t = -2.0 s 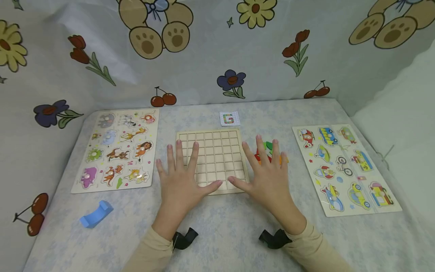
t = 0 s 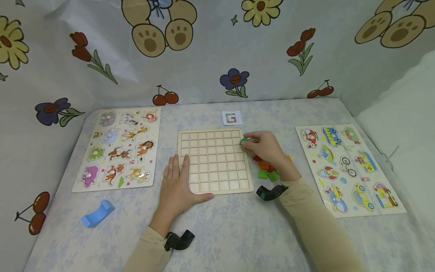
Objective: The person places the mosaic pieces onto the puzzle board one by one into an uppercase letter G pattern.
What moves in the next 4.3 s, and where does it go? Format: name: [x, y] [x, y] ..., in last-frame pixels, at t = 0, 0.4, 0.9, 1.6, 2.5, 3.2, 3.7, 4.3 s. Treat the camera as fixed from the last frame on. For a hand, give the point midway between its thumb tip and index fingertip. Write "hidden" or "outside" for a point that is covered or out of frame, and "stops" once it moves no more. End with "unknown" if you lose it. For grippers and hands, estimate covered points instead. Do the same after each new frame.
dark green quarter-circle tile: [244, 141] [224, 140] [220, 140] stops
orange square tile: [290, 159] [290, 159] [290, 159] [290, 159] hidden [288, 159] [268, 144] [214, 141]
right hand: [245, 140] [224, 142] [221, 144] [222, 145] [282, 155] [292, 160] [270, 144] [217, 140]

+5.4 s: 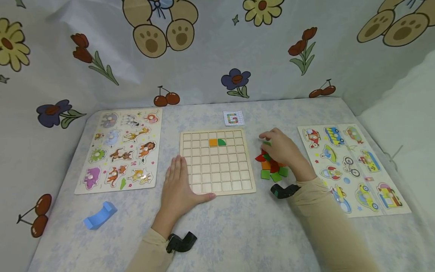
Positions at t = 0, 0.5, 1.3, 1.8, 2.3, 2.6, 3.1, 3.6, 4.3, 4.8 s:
light green square tile: [266, 144] [269, 147] [212, 143] [204, 141] stops
dark green quarter-circle tile: [269, 158] [269, 158] [269, 158] [269, 158] [269, 158] [269, 157] [269, 156] [270, 158] [220, 142] [199, 141]
right hand: [262, 143] [272, 147] [214, 141] [205, 141] [214, 146] [244, 151] [273, 158] [273, 159] [224, 143] [202, 141]

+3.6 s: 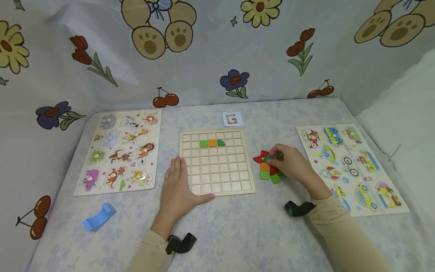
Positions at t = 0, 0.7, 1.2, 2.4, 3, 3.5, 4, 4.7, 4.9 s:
dark green quarter-circle tile: [268, 158] [220, 142] [198, 142] [195, 145] stops
light green square tile: [280, 154] [280, 154] [280, 154] [280, 154] [280, 154] [279, 154] [279, 153] [225, 148] [208, 149]
right hand: [272, 160] [223, 144] [201, 142] [213, 155] [276, 157] [284, 155] [283, 152] [228, 146] [212, 148]

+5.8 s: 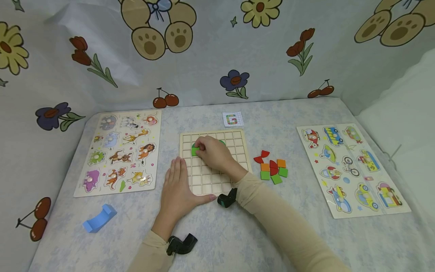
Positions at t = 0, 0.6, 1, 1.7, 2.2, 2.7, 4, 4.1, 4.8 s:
orange square tile: [281, 163] [281, 163] [281, 163] [281, 163] [279, 159] [240, 155] [195, 162] stops
right hand: [198, 151] [207, 157] [237, 159] [284, 165] [283, 160] [242, 155] [199, 164] [203, 164] [263, 167]

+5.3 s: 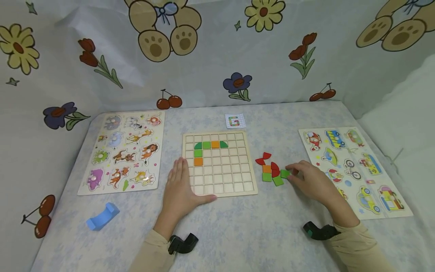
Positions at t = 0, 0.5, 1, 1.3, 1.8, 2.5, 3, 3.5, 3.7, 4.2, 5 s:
light green square tile: [285, 174] [283, 165] [228, 164] [202, 170] [197, 171] stops
red quarter-circle tile: [260, 162] [260, 162] [260, 162] [260, 162] [260, 162] [260, 161] [260, 161] [258, 158] [243, 162] [204, 174] [198, 177]
right hand: [290, 174] [288, 168] [233, 165] [206, 169] [201, 171] [235, 167] [261, 163] [258, 161] [243, 166] [205, 178] [199, 181]

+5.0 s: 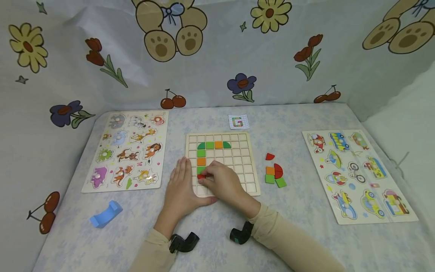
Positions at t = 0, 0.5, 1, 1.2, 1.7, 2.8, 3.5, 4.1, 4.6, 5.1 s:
light green square tile: [270, 179] [270, 179] [270, 179] [270, 179] [269, 180] [231, 179] [211, 179] stops
right hand: [202, 181] [204, 184] [240, 179] [259, 179] [271, 181] [232, 180] [211, 181] [239, 176] [273, 172] [265, 168]

